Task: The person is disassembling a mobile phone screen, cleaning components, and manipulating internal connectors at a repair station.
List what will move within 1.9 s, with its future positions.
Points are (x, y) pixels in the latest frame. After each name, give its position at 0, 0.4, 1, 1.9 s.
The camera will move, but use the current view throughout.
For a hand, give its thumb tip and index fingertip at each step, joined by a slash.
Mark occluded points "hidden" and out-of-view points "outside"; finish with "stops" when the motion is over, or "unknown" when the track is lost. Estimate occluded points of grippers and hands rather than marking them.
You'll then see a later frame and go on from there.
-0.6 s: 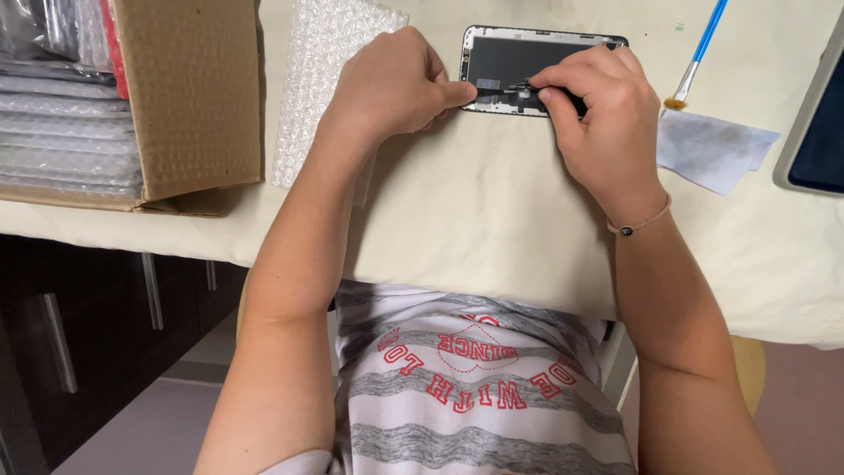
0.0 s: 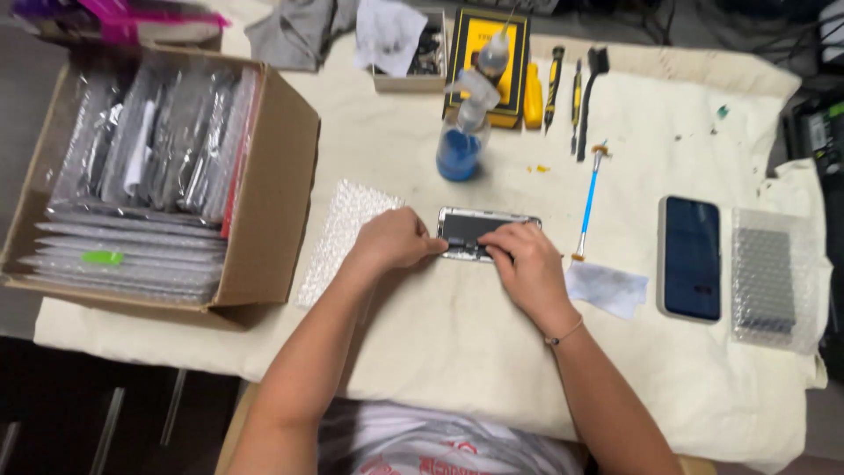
small black repair tool: (501, 251) (495, 246) (506, 241) (608, 217)
left hand: (446, 243)/(419, 261) (444, 239)/(413, 254) (447, 236)/(422, 258) (429, 211)/(403, 232)
right hand: (490, 245)/(482, 242) (488, 241)/(478, 238) (496, 236)/(486, 231) (591, 198)/(607, 215)

